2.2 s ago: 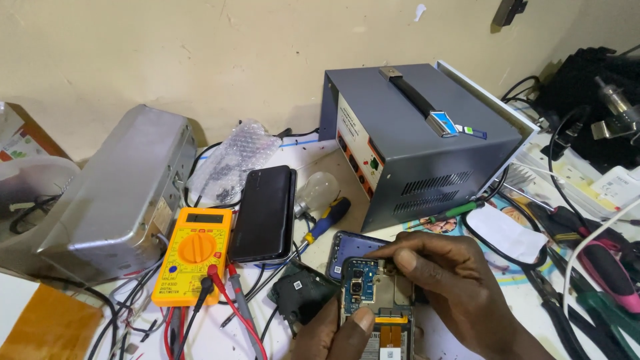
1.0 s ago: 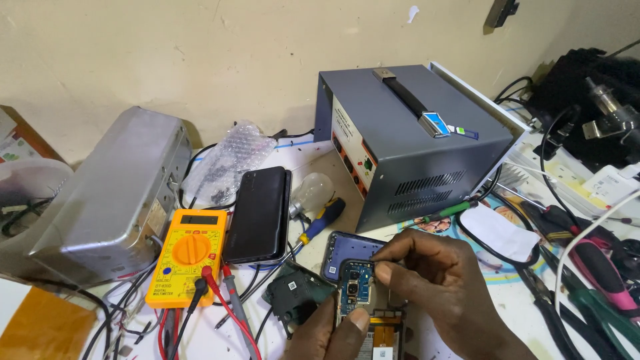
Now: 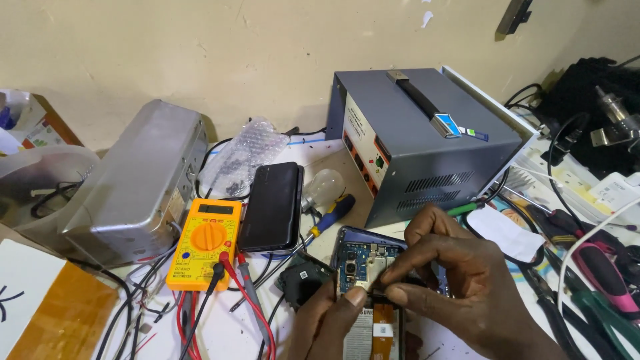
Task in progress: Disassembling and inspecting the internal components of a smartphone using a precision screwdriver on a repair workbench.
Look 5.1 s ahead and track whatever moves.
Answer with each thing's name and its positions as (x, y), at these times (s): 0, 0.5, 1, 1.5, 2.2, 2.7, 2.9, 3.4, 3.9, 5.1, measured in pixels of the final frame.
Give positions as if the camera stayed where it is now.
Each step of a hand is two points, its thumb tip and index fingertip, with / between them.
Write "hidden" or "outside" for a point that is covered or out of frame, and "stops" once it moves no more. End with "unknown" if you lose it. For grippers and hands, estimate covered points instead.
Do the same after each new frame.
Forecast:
opened smartphone with exposed circuit board and battery: (368, 305) (359, 303) (365, 302) (363, 305) (364, 305) (364, 302) (365, 300) (363, 295) (386, 310) (392, 312)
left hand: (370, 276)/(342, 236) (351, 303)/(343, 307) (373, 332)/(360, 297) (363, 257)/(347, 229) (353, 284)/(370, 271) (347, 284)/(359, 268) (357, 283)/(378, 268) (373, 269)/(378, 253) (376, 292)/(384, 289) (385, 304)/(393, 281)
right hand: (399, 284)/(404, 267) (384, 287)/(410, 286) (390, 290)/(407, 294) (382, 288)/(397, 292) (388, 288)/(393, 304) (389, 289)/(383, 294) (384, 293)/(388, 290) (404, 269)/(395, 260) (411, 270)/(395, 259) (402, 270)/(400, 267)

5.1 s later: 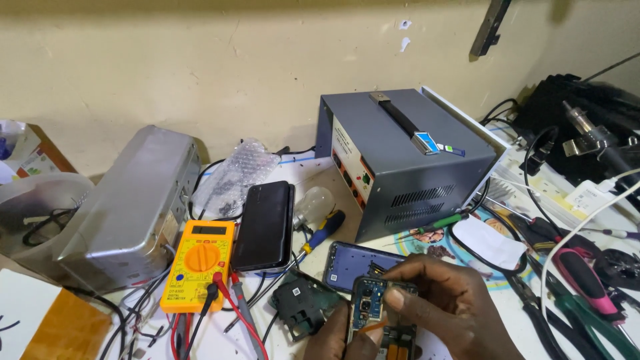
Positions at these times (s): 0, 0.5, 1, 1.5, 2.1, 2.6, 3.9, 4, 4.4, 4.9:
opened smartphone with exposed circuit board and battery: (383, 328) (380, 330) (369, 328) (387, 355) outside (404, 358) (378, 358) (383, 359) (393, 356) (389, 358)
left hand: (376, 321)/(383, 297) (373, 311)/(380, 288) (368, 316)/(367, 290) (389, 355)/(372, 308) (415, 347)/(407, 320) (438, 347)/(423, 323) (411, 340)/(412, 343) (415, 346)/(419, 357) (368, 326)/(364, 333) (368, 355)/(360, 340)
right hand: (391, 286)/(389, 283) (390, 285)/(381, 288) (389, 291)/(374, 279) (477, 234)/(478, 220) (471, 236)/(476, 227) (507, 233)/(488, 210) (470, 251)/(460, 235) (447, 257)/(437, 253) (411, 290)/(404, 287) (408, 287)/(403, 289)

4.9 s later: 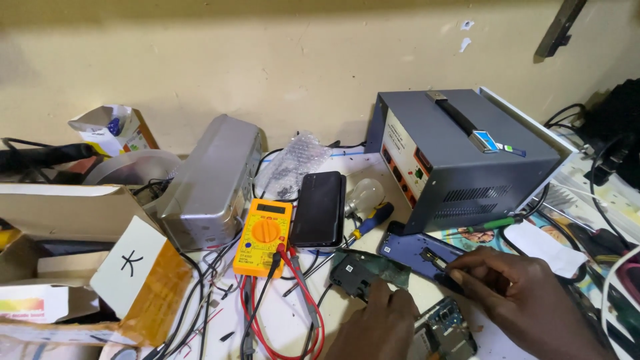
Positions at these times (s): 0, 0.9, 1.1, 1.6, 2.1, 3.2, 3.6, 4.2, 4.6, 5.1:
opened smartphone with exposed circuit board and battery: (430, 340) (399, 284) (397, 286) (405, 289) (404, 290) (400, 299) (398, 296) (392, 296) (395, 296) (391, 286)
left hand: (410, 334)/(403, 320) (386, 254)/(388, 237) (384, 254)/(389, 242) (392, 258)/(392, 241) (393, 260)/(392, 238) (393, 262)/(394, 254) (390, 255)/(392, 245) (380, 260)/(383, 248) (382, 261)/(390, 250) (382, 263)/(383, 240)
right hand: (454, 276)/(448, 279) (442, 241)/(426, 239) (432, 252)/(425, 242) (432, 255)/(424, 252) (430, 255)/(424, 253) (433, 266)/(428, 257) (430, 261)/(424, 252) (431, 256)/(417, 253) (428, 274)/(421, 238) (421, 286)/(424, 277)

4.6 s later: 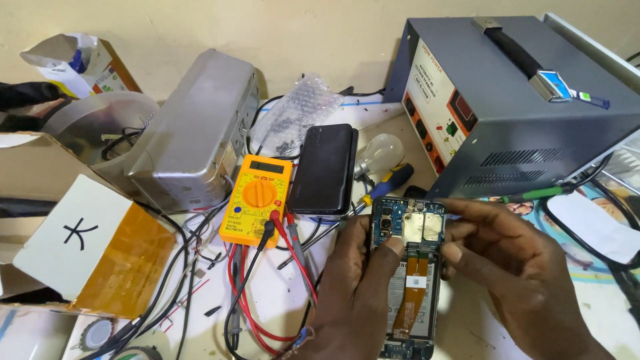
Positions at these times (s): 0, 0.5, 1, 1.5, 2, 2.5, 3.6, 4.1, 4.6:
left hand: (394, 239)/(405, 225) (394, 241)/(396, 212) (406, 248)/(406, 210) (430, 269)/(423, 228) (426, 267)/(417, 228) (430, 277)/(407, 229) (426, 271)/(381, 227) (420, 270)/(370, 224) (418, 275)/(375, 224)
right hand: (449, 253)/(442, 209) (441, 273)/(446, 262) (435, 260)/(443, 243) (440, 261)/(446, 250) (443, 256)/(447, 249) (439, 247)/(449, 242) (444, 253)/(450, 247) (433, 259)/(428, 248) (431, 262)/(419, 244)

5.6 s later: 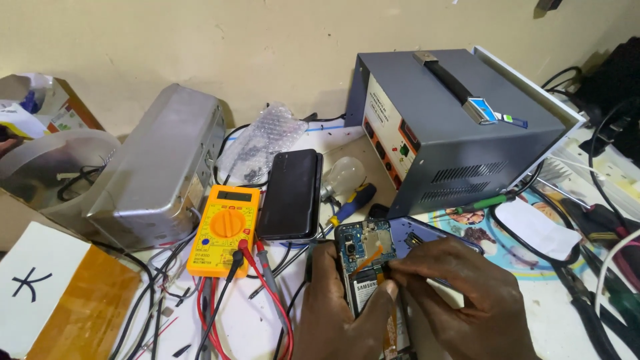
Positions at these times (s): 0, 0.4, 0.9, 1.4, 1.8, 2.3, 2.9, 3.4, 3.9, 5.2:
left hand: (387, 283)/(364, 252) (391, 290)/(358, 252) (388, 291)/(352, 250) (387, 284)/(349, 247) (387, 285)/(354, 246) (397, 279)/(359, 236) (397, 273)/(356, 228) (395, 290)/(356, 242) (397, 298)/(348, 246) (396, 279)/(397, 229)
right hand: (397, 274)/(391, 260) (397, 277)/(388, 257) (396, 280)/(383, 265) (399, 278)/(387, 260) (401, 277)/(388, 260) (408, 269)/(401, 252) (400, 256)/(400, 237) (394, 261)/(397, 246) (401, 267)/(404, 260) (418, 254)/(399, 244)

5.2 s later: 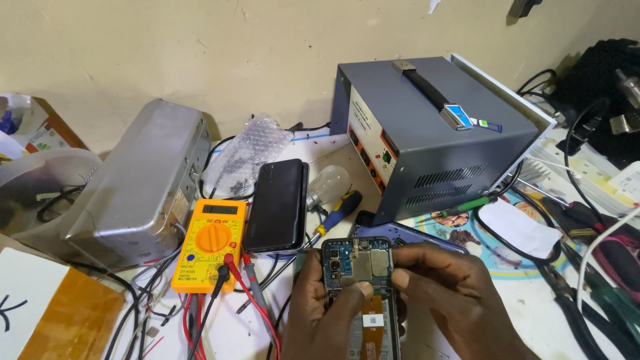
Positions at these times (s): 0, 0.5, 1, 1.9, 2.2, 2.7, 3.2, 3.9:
opened smartphone with exposed circuit board and battery: (362, 304) (375, 297) (369, 298) (369, 297) (371, 298) (366, 300) (374, 314) (372, 311)
left hand: (378, 289)/(379, 237) (352, 262)/(367, 251) (363, 269)/(365, 251) (369, 272)/(371, 252) (373, 276)/(372, 253) (369, 280)/(372, 264) (381, 310)/(367, 284) (379, 301)/(366, 272)
right hand: (401, 262)/(383, 252) (410, 257)/(396, 247) (405, 264)/(392, 245) (399, 271)/(394, 250) (398, 268)/(393, 255) (395, 273)/(391, 260) (400, 292)/(397, 271) (404, 296)/(410, 278)

